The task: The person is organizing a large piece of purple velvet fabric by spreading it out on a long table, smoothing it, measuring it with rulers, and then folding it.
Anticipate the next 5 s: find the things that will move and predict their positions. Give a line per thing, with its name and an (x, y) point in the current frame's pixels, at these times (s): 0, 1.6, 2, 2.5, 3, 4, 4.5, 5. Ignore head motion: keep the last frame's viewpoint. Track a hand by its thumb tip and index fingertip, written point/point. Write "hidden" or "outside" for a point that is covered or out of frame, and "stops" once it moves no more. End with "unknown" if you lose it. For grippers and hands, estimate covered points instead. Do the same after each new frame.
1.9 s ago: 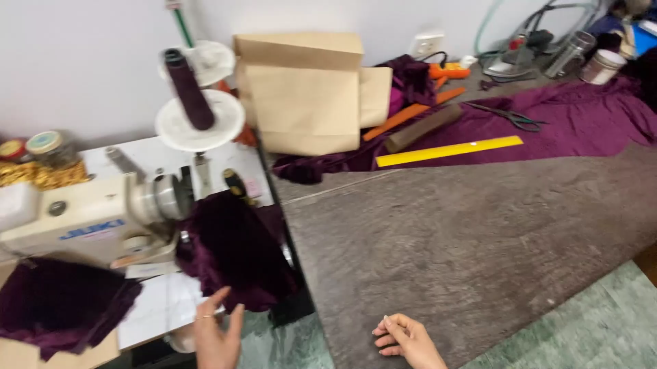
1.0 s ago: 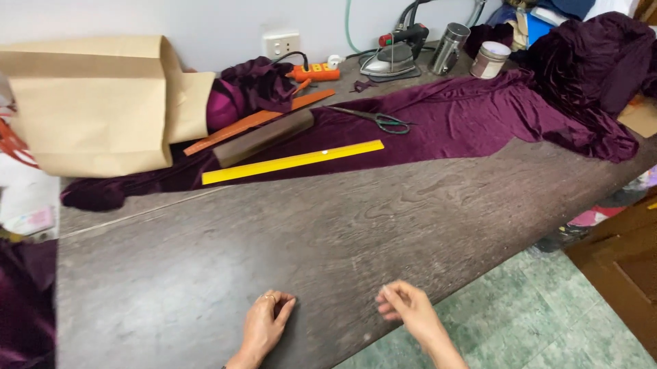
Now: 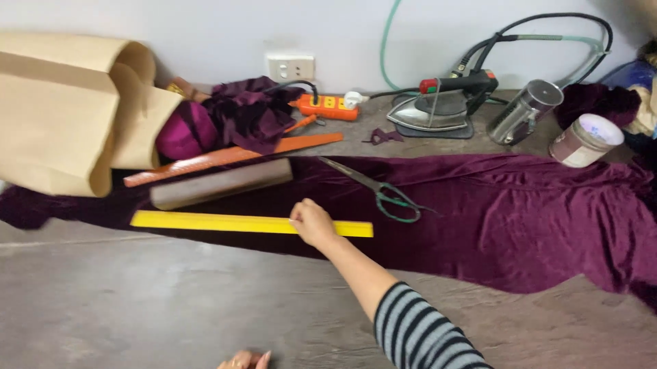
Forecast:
green-handled scissors: (376, 188) (376, 188) (376, 188) (385, 186) (409, 150) (409, 134) (433, 121) (433, 121)
long brown weight bar: (222, 183) (222, 183) (222, 183) (222, 183) (222, 183) (222, 183) (217, 187) (286, 146)
small round tin can: (585, 141) (565, 124) (569, 124) (569, 124) (569, 124) (569, 124) hidden hidden
left hand: (274, 347)/(264, 358) (386, 296)/(389, 309) (399, 288)/(399, 304) stops
right hand: (292, 222)/(295, 219) (546, 128)/(571, 97) (445, 189)/(442, 183) (409, 216)/(397, 196) (404, 170)/(398, 154) (371, 152)/(368, 143) (245, 199)/(237, 175) (310, 168)/(306, 145)

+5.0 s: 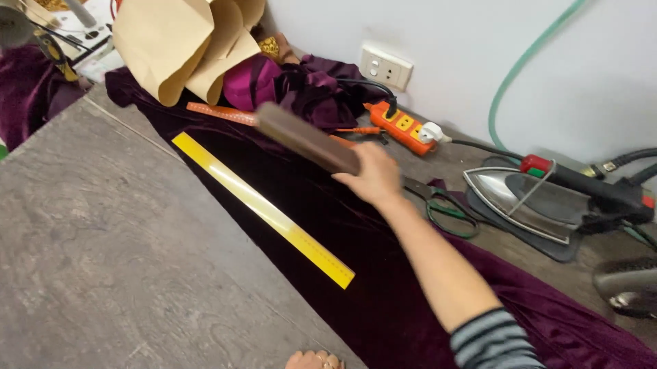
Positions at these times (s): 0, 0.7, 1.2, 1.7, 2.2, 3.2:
yellow ruler: (262, 208) (262, 208) (263, 206) (262, 216) (257, 210) (329, 111)
long brown weight bar: (313, 141) (422, 174) (430, 178) stops
right hand: (334, 176)/(347, 151) (405, 194)/(420, 172) (323, 271)/(324, 248) (315, 249)/(318, 241) (313, 270)/(312, 243) (368, 197)/(383, 180)

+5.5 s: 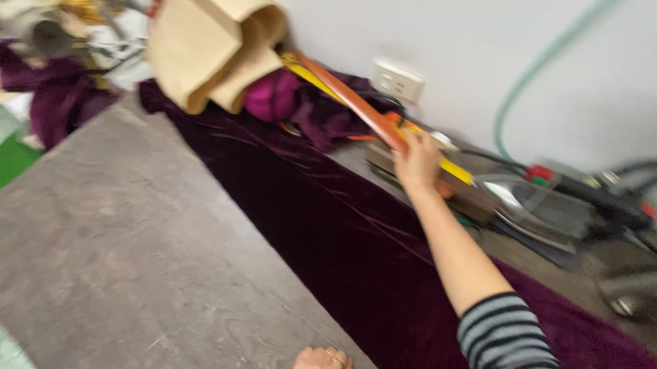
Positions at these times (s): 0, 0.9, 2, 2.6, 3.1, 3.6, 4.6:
orange curved ruler: (370, 116) (382, 122) stops
left hand: (347, 367)/outside (334, 335)/(318, 347) (176, 188)/(181, 191) (180, 118)/(163, 116) (188, 115)/(183, 116) (182, 114)/(167, 111) (123, 202)/(127, 196)
right hand: (398, 152)/(403, 130) outside (336, 310)/(338, 325) unknown

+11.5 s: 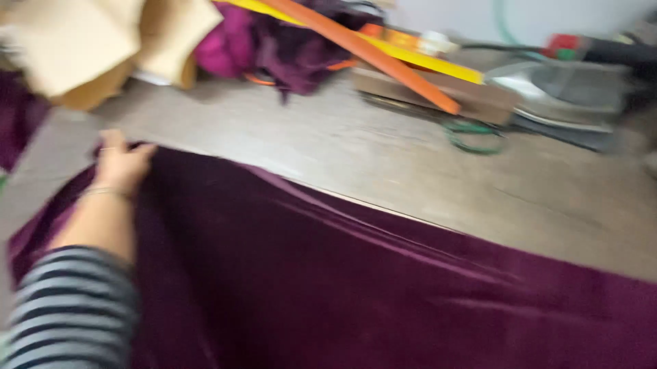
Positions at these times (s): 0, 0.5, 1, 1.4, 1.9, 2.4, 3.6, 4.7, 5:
large purple velvet fabric: (359, 292) (347, 277) (306, 266) (169, 265) (140, 254) (148, 250) (159, 239) (171, 247) (199, 259)
left hand: (138, 146)/(120, 145) (107, 216)/(86, 200) (59, 244)/(22, 229) (56, 274)/(34, 233) (28, 243)/(41, 235) outside/(3, 241) (20, 150)/(9, 132) (53, 140)/(45, 141) (63, 144)/(58, 141)

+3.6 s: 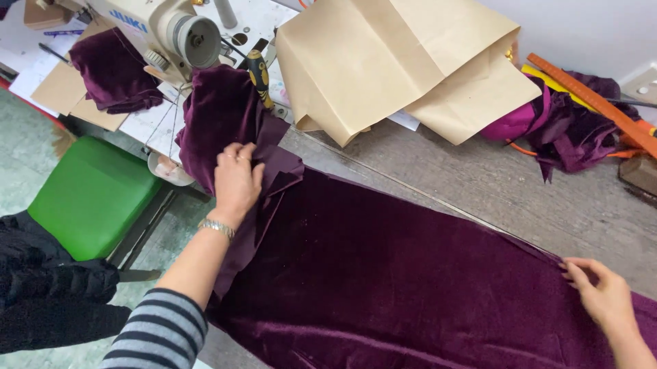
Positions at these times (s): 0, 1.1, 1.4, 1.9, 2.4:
large purple velvet fabric: (411, 287) (420, 297) (429, 308) (439, 301) (418, 284)
left hand: (261, 166)/(253, 145) (278, 156)/(267, 155) (279, 159)/(270, 154) (280, 152)/(266, 150) (245, 170)/(235, 163)
right hand: (569, 266)/(563, 264) (561, 261)/(557, 259) (509, 267)/(502, 261) (571, 251)/(566, 243) (580, 280)/(578, 269)

